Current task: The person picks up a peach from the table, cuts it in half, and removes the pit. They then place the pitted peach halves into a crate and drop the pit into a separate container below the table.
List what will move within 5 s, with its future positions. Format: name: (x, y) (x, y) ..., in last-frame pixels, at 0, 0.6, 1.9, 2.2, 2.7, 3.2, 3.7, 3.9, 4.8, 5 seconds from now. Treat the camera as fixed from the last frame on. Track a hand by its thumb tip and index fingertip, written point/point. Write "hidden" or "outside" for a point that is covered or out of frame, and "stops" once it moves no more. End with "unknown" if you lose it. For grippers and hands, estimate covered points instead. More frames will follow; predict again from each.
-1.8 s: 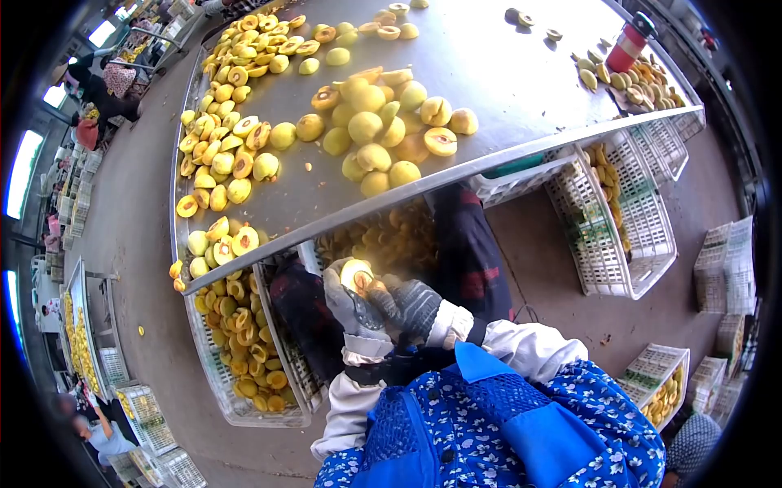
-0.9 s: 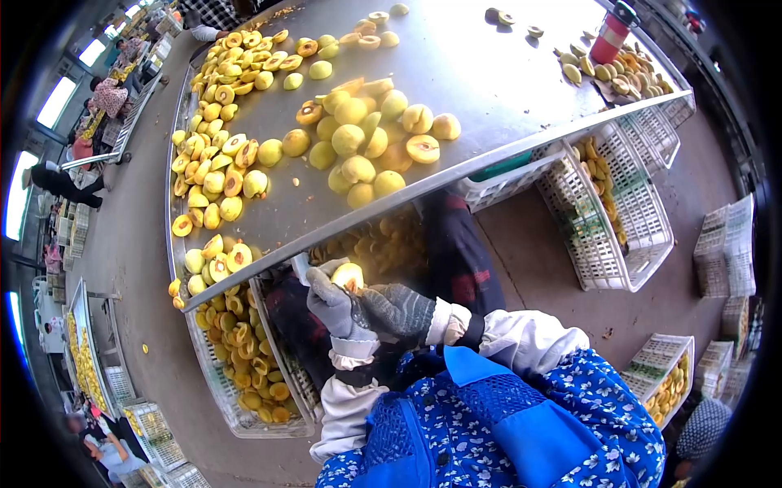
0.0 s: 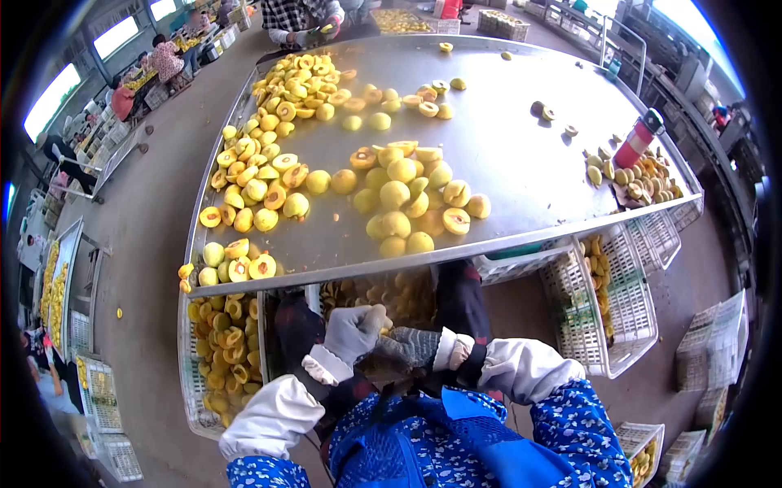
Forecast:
yellow peach half: hidden hidden (391, 195) (394, 188) (368, 280) (341, 314) (348, 314) (350, 316) (355, 313) (358, 314)
small metal pitting knife: (389, 336) (399, 342) hidden hidden (394, 271) (362, 312) (360, 319) stops
bunch of yellow peach halves: (397, 196) (397, 196) (372, 238) (362, 225) stops
left hand: (382, 308)/(386, 325) (246, 328)/(240, 332) (387, 201)/(397, 186) (391, 201)/(404, 170) (365, 296)/(350, 249) (311, 302)/(334, 291) (328, 307)/(339, 296) (329, 306)/(340, 297) (334, 307)/(345, 299) (336, 306)/(347, 298)
right hand: (385, 367)/(368, 355) (399, 351)/(408, 350) (472, 278)/(468, 267) (467, 311)/(456, 290) (378, 280)/(368, 269) (362, 324)/(374, 316) (368, 339)/(361, 324) (365, 335)/(364, 332) (364, 332)/(373, 332) (365, 333)/(379, 332)

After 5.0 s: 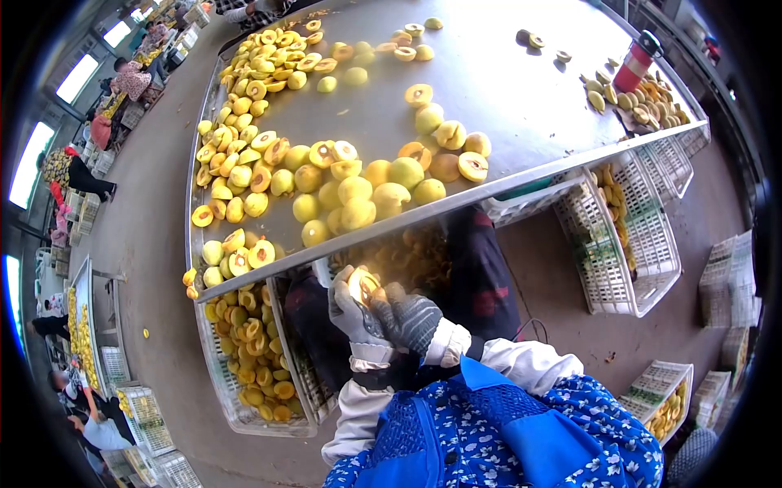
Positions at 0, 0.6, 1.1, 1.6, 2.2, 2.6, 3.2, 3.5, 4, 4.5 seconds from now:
yellow peach half: (363, 285) (364, 290) (369, 297) (375, 289) (386, 308) (345, 318) hidden hidden hidden hidden
yellow peach half: (358, 213) (358, 213) (358, 213) (358, 213) (358, 213) (358, 213) (358, 213) (352, 216) (359, 202) (348, 271)
small metal pitting knife: (373, 293) (374, 299) (382, 302) (383, 303) (387, 323) (378, 330) (406, 292) (425, 240) (401, 211) (366, 251)
left hand: (337, 282)/(349, 270) (339, 288)/(350, 276) (346, 286)/(361, 275) (350, 284)/(363, 274) (362, 293)/(384, 291) (323, 311)/(331, 299) (374, 208)/(349, 192) (346, 201)/(331, 200) (382, 209)/(353, 192) (318, 276)/(338, 255)
right hand: (373, 305)/(389, 300) (377, 307)/(382, 308) (389, 310)/(378, 320) (390, 312)/(390, 330) (392, 313)/(398, 339) (391, 337)/(387, 354) (410, 312)/(398, 300) (425, 246)/(412, 247) (400, 220)/(387, 222) (365, 263)/(359, 262)

